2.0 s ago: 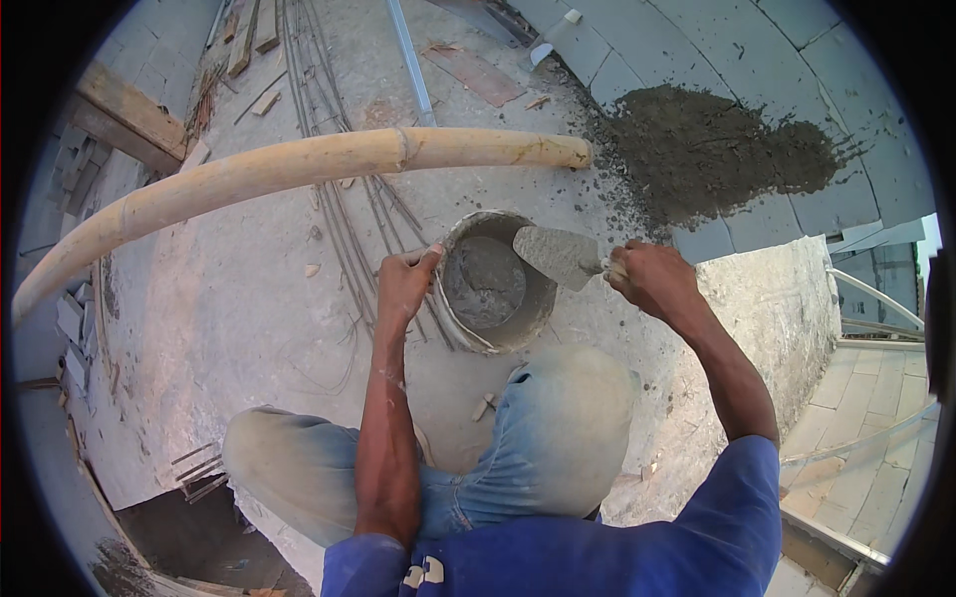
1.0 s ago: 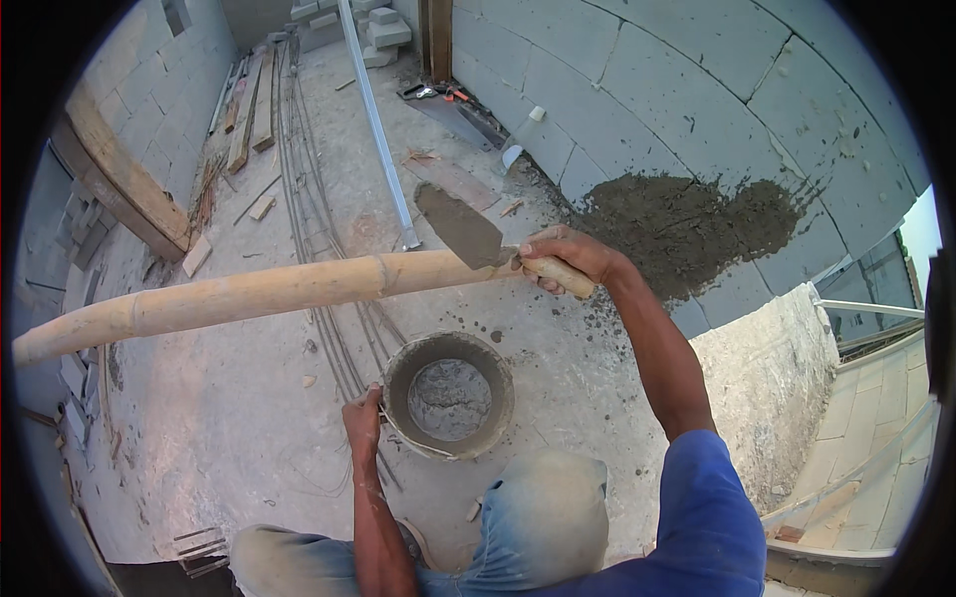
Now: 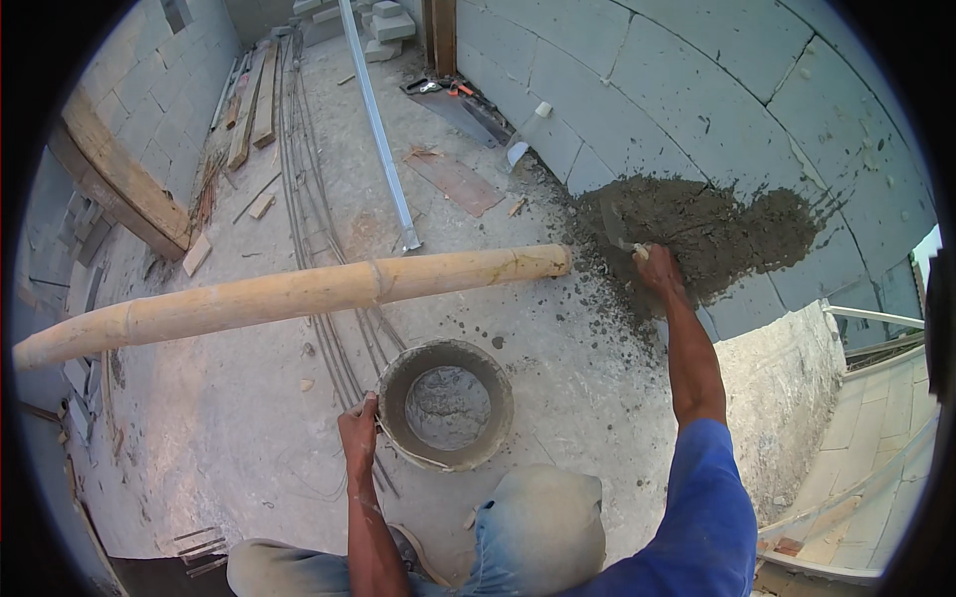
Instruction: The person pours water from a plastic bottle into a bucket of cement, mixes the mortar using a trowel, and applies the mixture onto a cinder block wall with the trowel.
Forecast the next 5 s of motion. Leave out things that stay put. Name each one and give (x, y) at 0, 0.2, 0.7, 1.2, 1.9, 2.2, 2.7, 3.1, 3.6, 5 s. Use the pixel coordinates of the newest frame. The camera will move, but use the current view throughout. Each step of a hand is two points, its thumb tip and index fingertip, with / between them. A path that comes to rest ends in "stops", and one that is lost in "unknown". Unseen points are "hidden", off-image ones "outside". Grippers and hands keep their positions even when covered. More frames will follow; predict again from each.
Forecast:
metal trowel with wooden handle: (617, 233) (652, 220) (668, 255) (524, 354) (676, 315) (658, 320) (630, 292) (631, 268) (618, 237) (645, 362)
round mortar bucket: (445, 404) (442, 410) (422, 425) (404, 436) (444, 404) (449, 401) (457, 395) (450, 390) (454, 386) (445, 412)
left hand: (371, 396)/(381, 411) (372, 390)/(383, 407) (381, 381)/(390, 390) (382, 383)/(390, 399) (371, 384)/(387, 390) (368, 388)/(385, 397) (374, 386)/(392, 397) (367, 387)/(387, 401) (374, 388)/(391, 405) (391, 368)/(404, 387)
right hand: (637, 256)/(644, 255) (675, 249)/(680, 245) (684, 317)/(698, 299) (552, 403)/(564, 394) (657, 353)/(676, 343) (650, 341)/(667, 336) (629, 317)/(642, 313) (617, 299)/(632, 295) (604, 270)/(616, 267) (649, 417)/(655, 404)

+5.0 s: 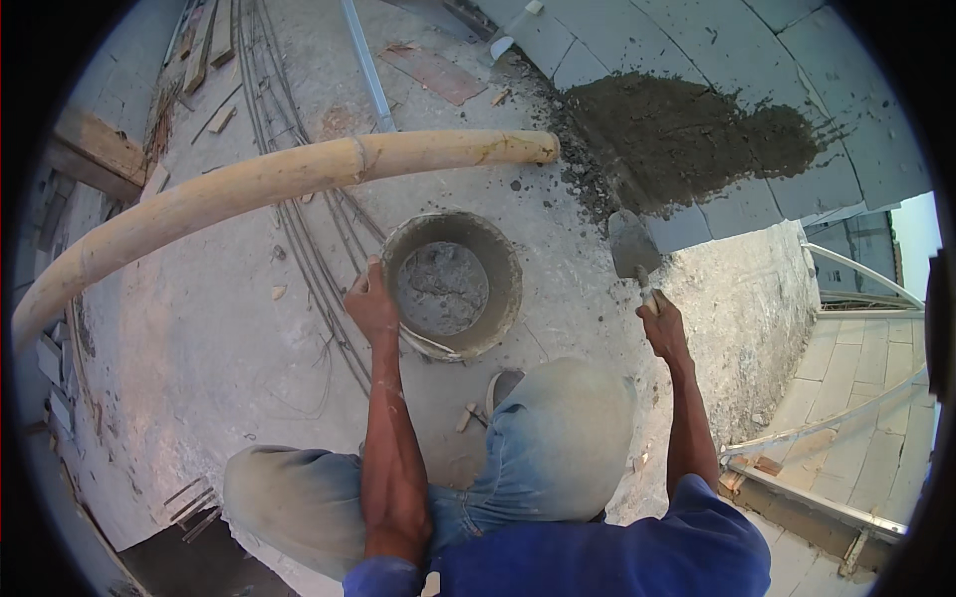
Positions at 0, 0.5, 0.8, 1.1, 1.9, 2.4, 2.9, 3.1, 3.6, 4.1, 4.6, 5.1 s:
metal trowel with wooden handle: (636, 255) (503, 305) (500, 290) (411, 169) (668, 150) (501, 297) (356, 157) (507, 77) (642, 260) (498, 293) (401, 108) (747, 172)
round mortar bucket: (450, 285) (467, 316) (466, 305) (439, 302) (433, 298) (452, 327) (442, 314) (442, 314) (434, 300) (473, 307) (434, 297) (434, 297)
left hand: (374, 259)/(388, 279) (453, 259)/(449, 259) (411, 254)/(414, 265) (342, 277)/(360, 288) (373, 265)/(378, 292) (443, 269)/(435, 279) (323, 287)/(347, 299) (302, 288)/(326, 297) (364, 267)/(374, 285) (425, 266)/(427, 277) (329, 284)/(346, 291) (340, 280)/(358, 293)
right hand: (642, 310)/(646, 298) (541, 327)/(552, 320) (530, 325)/(537, 311) (495, 213)/(503, 173) (696, 207)/(701, 211) (544, 322)/(549, 311) (501, 205)/(503, 175) (610, 116)/(579, 129) (664, 312)/(670, 298) (536, 322)/(540, 308) (581, 149)/(567, 138) (747, 217)/(735, 225)

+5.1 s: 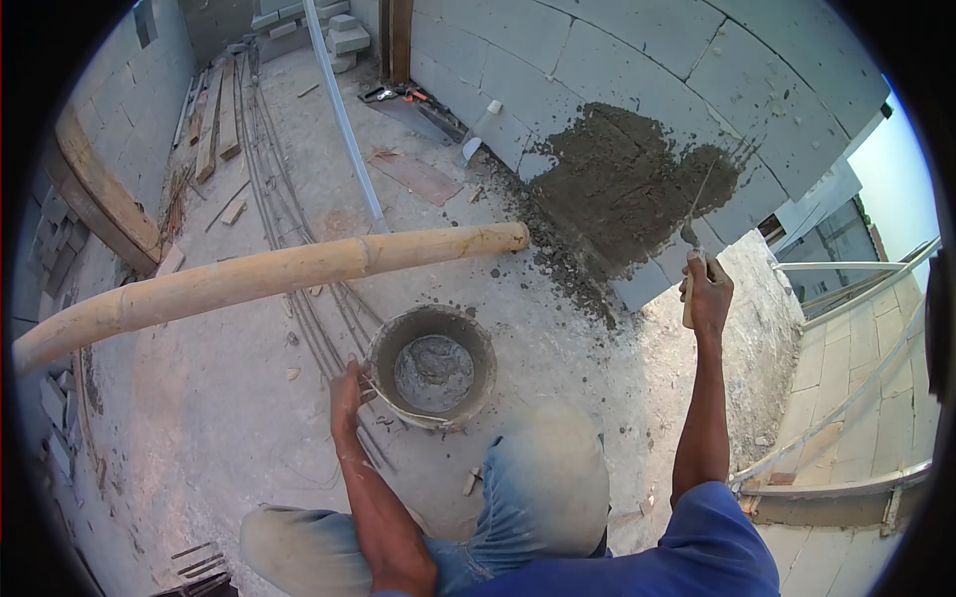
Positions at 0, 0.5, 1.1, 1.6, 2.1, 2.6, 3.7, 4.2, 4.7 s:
metal trowel with wooden handle: (692, 213) (498, 352) (449, 231) (689, 232) (586, 160) (657, 178) (498, 377) (406, 250) (729, 249)
round mortar bucket: (433, 367) (470, 368) (460, 361) (444, 362) (467, 364) (461, 353) (454, 379) (463, 373) (449, 374)
left hand: (352, 354)/(367, 367) (434, 343)/(430, 352) (361, 355)/(371, 366) (368, 352)/(374, 369) (373, 361)/(378, 371) (371, 358)/(375, 369) (446, 335)/(444, 345) (363, 354)/(372, 365) (377, 354)/(385, 366)
right hand: (697, 252)/(690, 262) (527, 365)/(532, 352) (546, 252)/(541, 229) (687, 262)/(683, 280) (591, 174)/(597, 179) (670, 206)/(672, 208) (540, 407)/(542, 394) (524, 284)/(518, 246) (726, 286)/(718, 296)

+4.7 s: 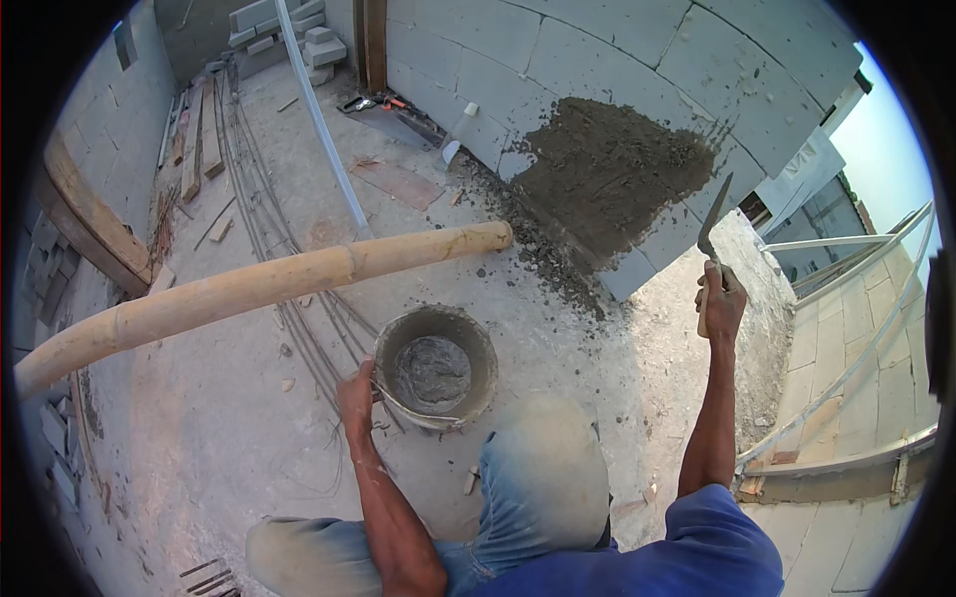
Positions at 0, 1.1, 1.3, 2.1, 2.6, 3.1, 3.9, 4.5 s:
metal trowel with wooden handle: (708, 230) (413, 243) (522, 135) (506, 347) (449, 327) (482, 92) (500, 348) (373, 289)
round mortar bucket: (435, 367) (461, 357) (461, 357) (454, 366) (438, 368) (435, 373) (459, 366) (427, 367)
left hand: (368, 359)/(377, 371) (346, 361)/(360, 371) (324, 364)/(337, 371) (416, 343)/(415, 352) (367, 347)/(376, 362) (301, 377)/(313, 381) (430, 343)/(426, 349) (348, 360)/(360, 380)
right hand: (708, 266)/(701, 277) (523, 273)/(519, 237) (614, 163)/(579, 175) (536, 355)/(537, 350) (500, 352)/(500, 330) (549, 116)/(528, 138) (525, 360)/(526, 345) (444, 294)/(443, 268)

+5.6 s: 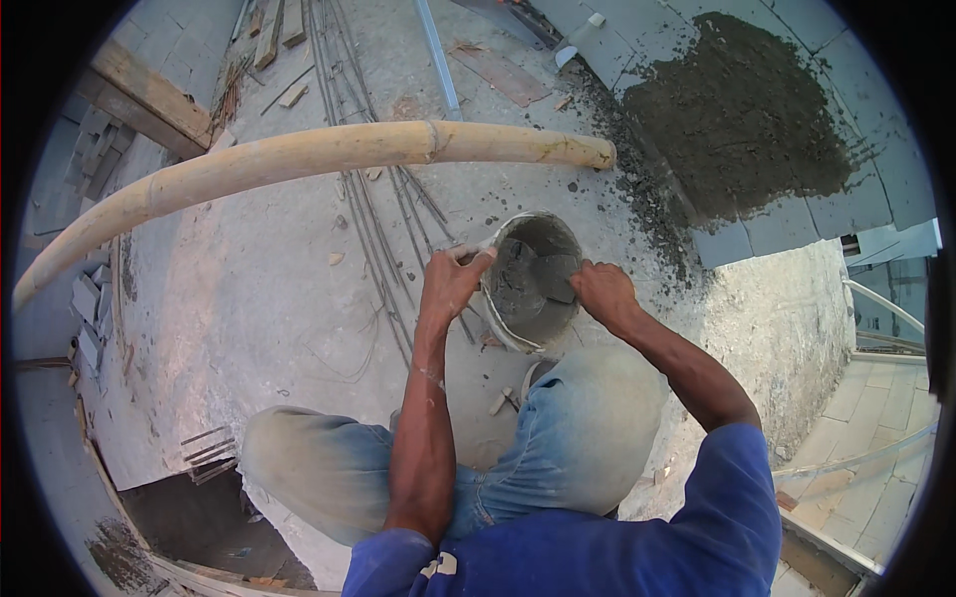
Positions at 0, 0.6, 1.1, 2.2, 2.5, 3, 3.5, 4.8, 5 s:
metal trowel with wooden handle: (559, 278) (462, 193) (717, 30) (513, 170) (484, 47) (729, 75) (542, 317) (684, 147) (600, 272)
round mortar bucket: (530, 281) (492, 277) (492, 277) (503, 274) (523, 274) (488, 276) (513, 299) (485, 272) (523, 275)
left hand: (492, 252)/(485, 262) (393, 260)/(401, 272) (348, 302)/(352, 311) (408, 261)/(415, 276) (377, 272)/(385, 277) (409, 266)/(418, 284) (507, 256)/(498, 266) (430, 256)/(432, 275) (490, 247)/(485, 254)
right hand: (586, 295)/(588, 287) (543, 226)/(546, 196) (721, 65)/(723, 74) (577, 228)/(584, 204) (608, 78)/(599, 101) (746, 135)/(742, 136) (581, 333)/(581, 319) (728, 196)/(728, 188) (628, 289)/(635, 280)

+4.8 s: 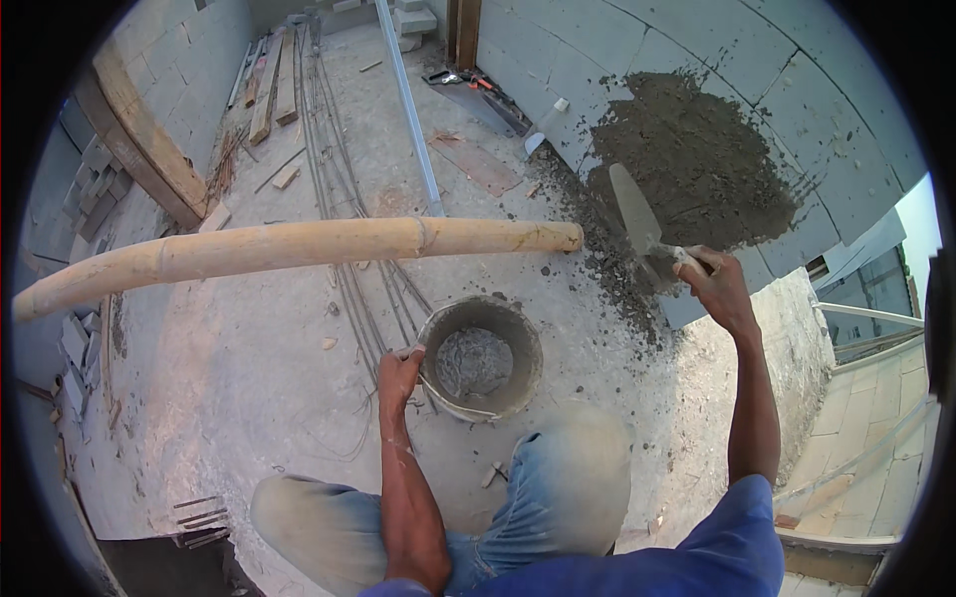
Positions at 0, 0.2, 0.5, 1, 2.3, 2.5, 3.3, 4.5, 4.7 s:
metal trowel with wooden handle: (642, 227) (577, 348) (526, 387) (466, 214) (529, 362) (551, 351) (826, 182) (666, 255) (659, 247)
round mortar bucket: (478, 358) (511, 359) (503, 371) (508, 361) (522, 376) (523, 362) (492, 357) stops
left hand: (422, 344)/(424, 361) (478, 334)/(472, 341) (484, 341)/(475, 339) (384, 345)/(398, 358) (503, 339)/(494, 344) (469, 328)/(465, 344) (414, 336)/(415, 352) stops
right hand: (683, 264)/(683, 256) (603, 360)/(609, 351) (571, 402)/(570, 391) (562, 250)/(563, 232) (558, 384)/(563, 379) (567, 384)/(575, 375) (827, 212)/(819, 233) (738, 294)/(736, 283) (716, 272)/(715, 294)

